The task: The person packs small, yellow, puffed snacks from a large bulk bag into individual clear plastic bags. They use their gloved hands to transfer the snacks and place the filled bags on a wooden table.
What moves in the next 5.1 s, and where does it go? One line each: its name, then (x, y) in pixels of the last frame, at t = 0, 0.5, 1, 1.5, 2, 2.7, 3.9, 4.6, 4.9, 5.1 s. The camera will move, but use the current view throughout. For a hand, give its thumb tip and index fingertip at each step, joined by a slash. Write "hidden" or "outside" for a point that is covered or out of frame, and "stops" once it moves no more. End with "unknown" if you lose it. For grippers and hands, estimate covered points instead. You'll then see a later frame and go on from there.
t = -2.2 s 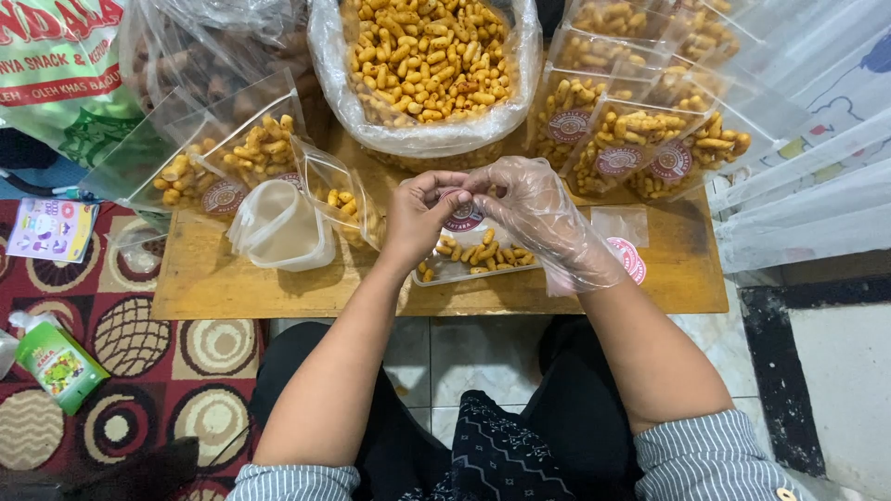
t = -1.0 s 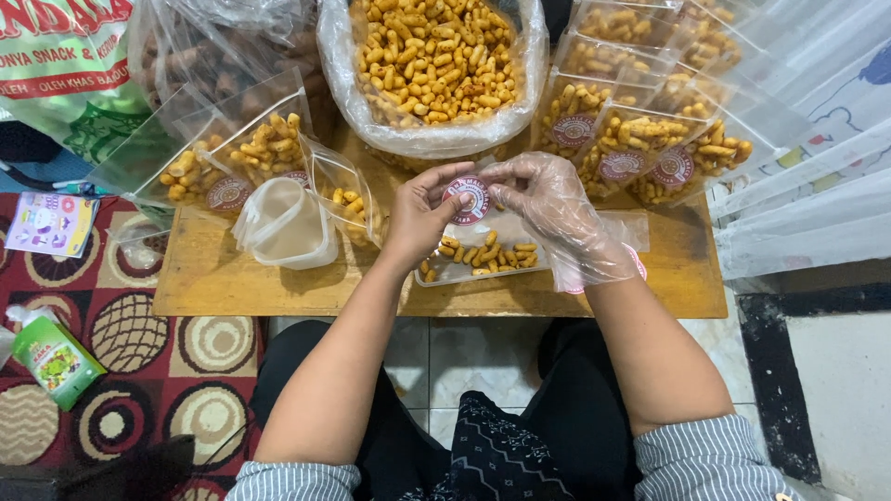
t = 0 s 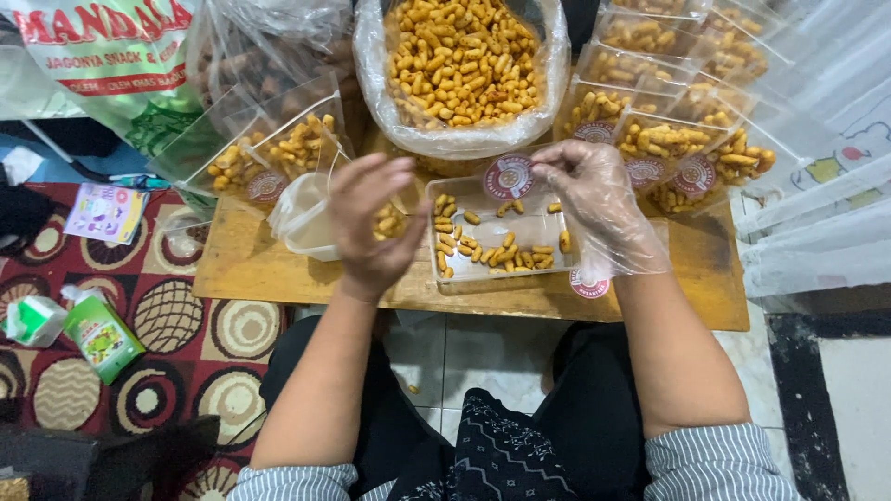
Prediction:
round maroon and white label: (510, 177) (503, 179) (474, 203) (477, 194) (538, 143) (473, 224) (458, 213) (459, 217) (449, 218) (444, 219)
clear zip pouch of yellow snacks: (388, 216) (388, 216) (420, 214) (452, 221) (458, 207) (457, 214) (464, 210) (468, 213) stops
left hand: (434, 196)/(411, 176) (390, 215)/(332, 147) (420, 281)/(393, 167) (456, 286)/(440, 172) (460, 250)/(438, 163) (455, 255)/(456, 173) (421, 179)/(422, 182) (411, 189)/(408, 188) (417, 193)/(417, 194) (410, 192)/(412, 194)
right hand: (528, 171)/(530, 156) (525, 175)/(525, 158) (488, 202)/(482, 191) (491, 194)/(489, 183) (560, 144)/(564, 131) (491, 227)/(482, 216) (464, 221)/(457, 213) (483, 218)/(486, 216) (463, 230)/(466, 227) (457, 231)/(459, 228)

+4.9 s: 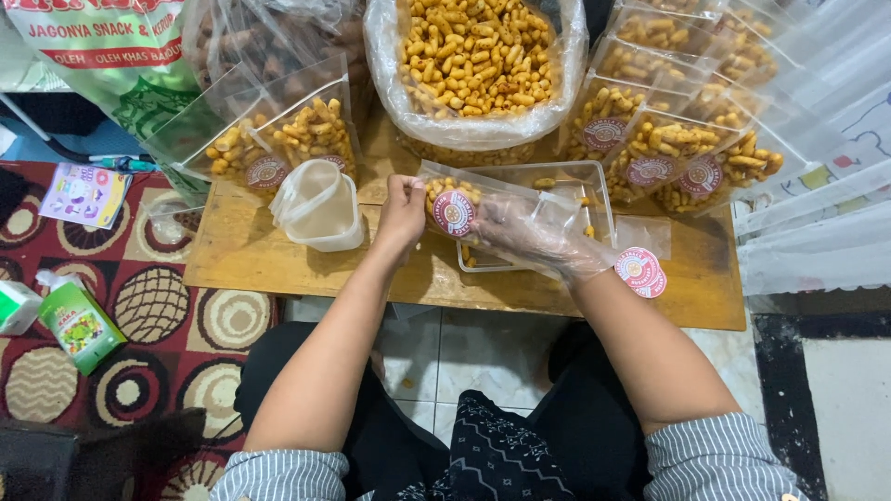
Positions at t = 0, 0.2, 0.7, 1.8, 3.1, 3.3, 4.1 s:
round maroon and white label: (454, 212) (449, 213) (447, 215) (450, 225) (486, 178) (485, 187) (449, 197)
clear zip pouch of yellow snacks: (480, 212) (480, 212) (481, 215) (496, 221) (493, 127) (488, 131) (469, 147)
left hand: (422, 185)/(420, 186) (413, 184)/(415, 187) (414, 186)/(418, 191) (450, 275)/(472, 171) (501, 197)/(445, 116) (494, 202)/(473, 130) (457, 213)/(439, 121)
right hand: (468, 224)/(470, 222) (462, 226)/(463, 223) (460, 230)/(462, 226) (470, 238)/(469, 233) (493, 205)/(500, 142) (501, 207)/(501, 139) (532, 150)/(592, 62)

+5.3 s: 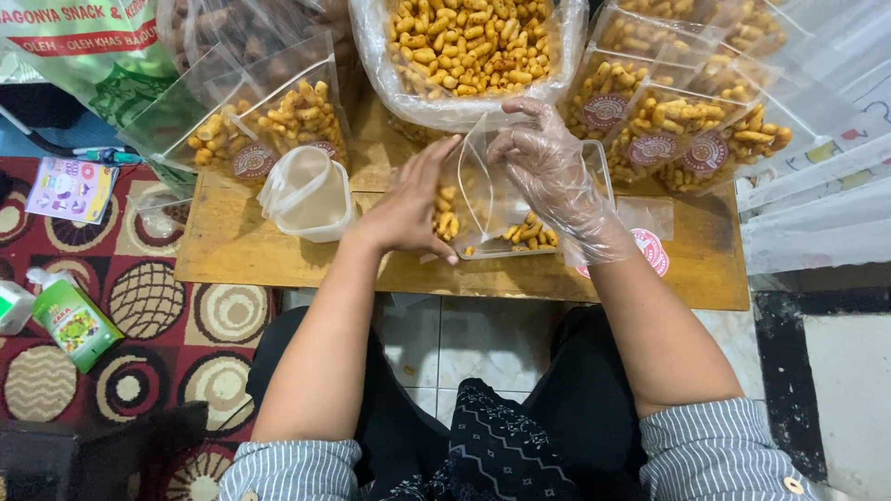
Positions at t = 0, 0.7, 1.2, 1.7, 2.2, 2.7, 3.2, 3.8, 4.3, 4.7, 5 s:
clear zip pouch of yellow snacks: (466, 195) (422, 172) (436, 180) (447, 191) (453, 189) (465, 194) (472, 194) (471, 193) (471, 196) (471, 200) (489, 201)
handful of yellow puffed snacks: (521, 234) (521, 234) (487, 220) (478, 230) (467, 240) (524, 167) (524, 138) (475, 179) (472, 192) (470, 201) (477, 201)
left hand: (457, 267)/(460, 140) (451, 226)/(407, 102) (445, 235)/(425, 116) (451, 254)/(444, 125) (456, 255)/(455, 133) (453, 252)/(461, 147) (466, 246)/(470, 140) (469, 245)/(470, 138) (466, 245)/(472, 141) (457, 244)/(495, 156) (465, 251)/(500, 153)
right hand: (492, 155)/(485, 159) (554, 222)/(545, 208) (494, 233)/(504, 184) (445, 257)/(438, 195) (456, 259)/(442, 213) (522, 195)/(509, 171) (513, 143)/(517, 121) (525, 130)/(519, 120) (535, 185)/(516, 130) (553, 165)/(524, 153) (573, 151)/(546, 136)

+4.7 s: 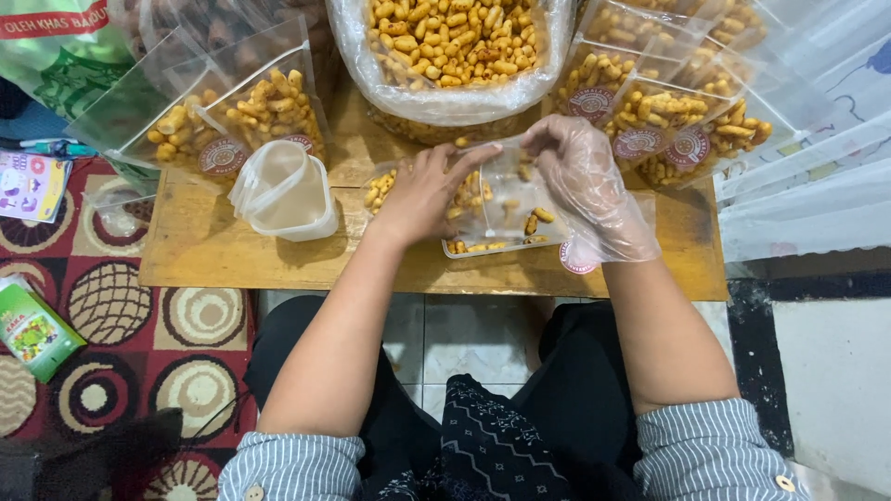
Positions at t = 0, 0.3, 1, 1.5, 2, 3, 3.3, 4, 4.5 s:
round maroon and white label: hidden hidden (453, 222) (450, 166) (417, 150) (414, 148) stops
clear zip pouch of yellow snacks: (464, 192) (483, 193) (428, 151) (448, 99) (410, 83) (404, 81) (401, 82) (395, 85) (396, 88)
handful of yellow puffed snacks: hidden hidden hidden hidden (488, 211) (488, 211) (488, 211) (457, 217) (449, 213)
left hand: (449, 237)/(488, 146) (459, 245)/(495, 143) (422, 207)/(423, 72) (470, 173)/(434, 99) (445, 146)/(394, 77) (445, 142)/(389, 72) (444, 143)/(390, 74) stops
right hand: (547, 156)/(519, 144) (568, 141)/(541, 126) (469, 251)/(446, 200) (444, 200)/(475, 175) (533, 229)/(547, 197) (497, 222)/(494, 196) (517, 208)/(534, 175) (468, 255)/(447, 176) (454, 257)/(442, 171)

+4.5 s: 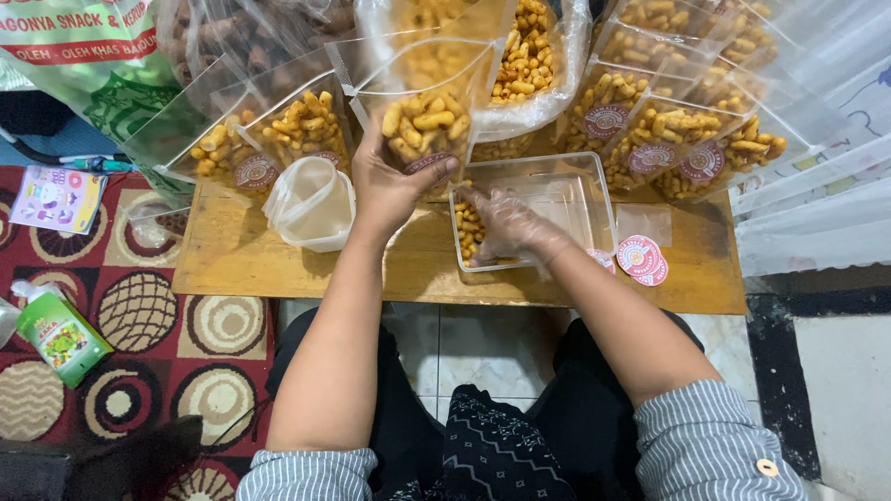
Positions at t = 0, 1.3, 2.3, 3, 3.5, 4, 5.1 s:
round maroon and white label: (430, 168) (429, 199) hidden hidden hidden hidden hidden
clear zip pouch of yellow snacks: (420, 111) (458, 157) (461, 181) stops
handful of yellow puffed snacks: (469, 228) (496, 222) (562, 148) (556, 165) (540, 174) (499, 182) (484, 192)
left hand: (464, 166)/(415, 104) (444, 209)/(443, 146) (436, 222)/(445, 169) (437, 222)/(452, 169) (439, 226)/(453, 173) (437, 226)/(451, 175) (449, 225)/(461, 166)
right hand: (471, 271)/(460, 187) (491, 232)/(483, 214) (541, 162)/(528, 140) (540, 175)/(523, 145) (521, 178)/(511, 148) (518, 176)/(507, 154) (506, 181)/(498, 176)

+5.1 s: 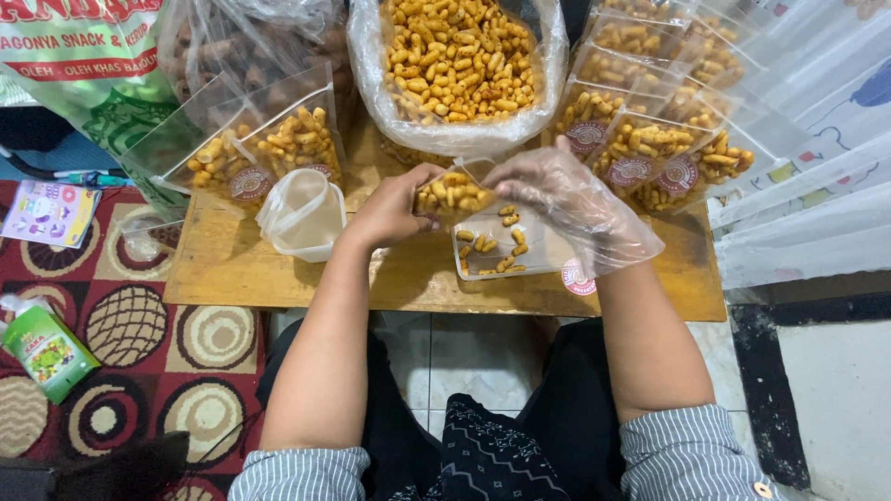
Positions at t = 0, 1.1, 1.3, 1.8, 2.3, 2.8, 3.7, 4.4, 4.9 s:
round maroon and white label: hidden (451, 197) (466, 192) (465, 199) (464, 201) (466, 200) (462, 193) (422, 177) (403, 163)
clear zip pouch of yellow snacks: (457, 189) (439, 128) (455, 123) (457, 134) (457, 135) (459, 133) (448, 123) (402, 111) (369, 102)
left hand: (439, 232)/(451, 176) (449, 200)/(423, 125) (465, 188)/(439, 129) (451, 156)/(437, 121) (450, 159)/(439, 123) (460, 170)/(439, 119) (472, 183)/(443, 130) (431, 153)/(394, 111) (402, 145)/(351, 101)
right hand: (492, 187)/(484, 184) (487, 207)/(491, 132) (476, 207)/(483, 136) (470, 206)/(466, 157) (472, 207)/(468, 158) (468, 210)/(468, 165) (467, 218)/(473, 152) (476, 198)/(485, 142) (500, 133)/(501, 106)

